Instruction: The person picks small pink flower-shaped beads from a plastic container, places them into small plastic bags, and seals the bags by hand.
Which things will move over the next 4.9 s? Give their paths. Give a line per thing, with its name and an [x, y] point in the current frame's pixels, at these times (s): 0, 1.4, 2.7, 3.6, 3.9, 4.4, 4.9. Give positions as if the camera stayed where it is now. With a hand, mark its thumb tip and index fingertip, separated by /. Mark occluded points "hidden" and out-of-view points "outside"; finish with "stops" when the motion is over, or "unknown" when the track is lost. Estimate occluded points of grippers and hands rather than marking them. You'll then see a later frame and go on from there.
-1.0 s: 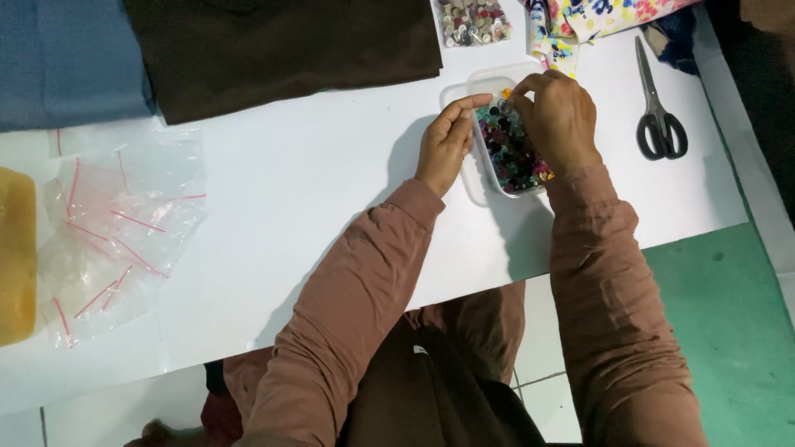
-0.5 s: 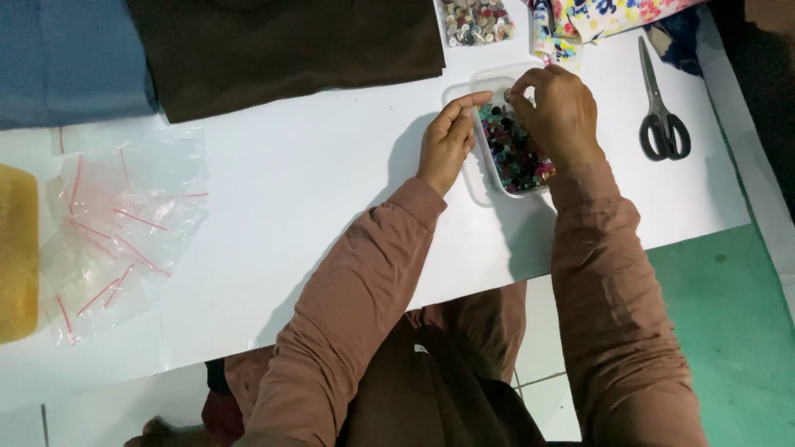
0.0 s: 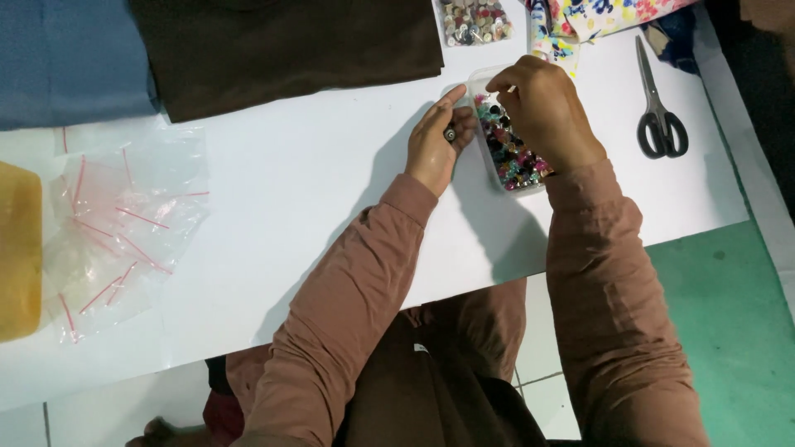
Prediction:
left hand: [448, 100]/[462, 89] [477, 127]/[488, 137] [448, 117]/[450, 124] [334, 179]/[325, 134] [326, 168]/[324, 159] [313, 151]/[317, 145] [278, 152]/[276, 140]
right hand: [510, 90]/[492, 89] [527, 115]/[511, 115] [518, 96]/[517, 99] [357, 152]/[350, 141] [346, 156]/[339, 144] [337, 150]/[328, 145] [315, 156]/[311, 153]

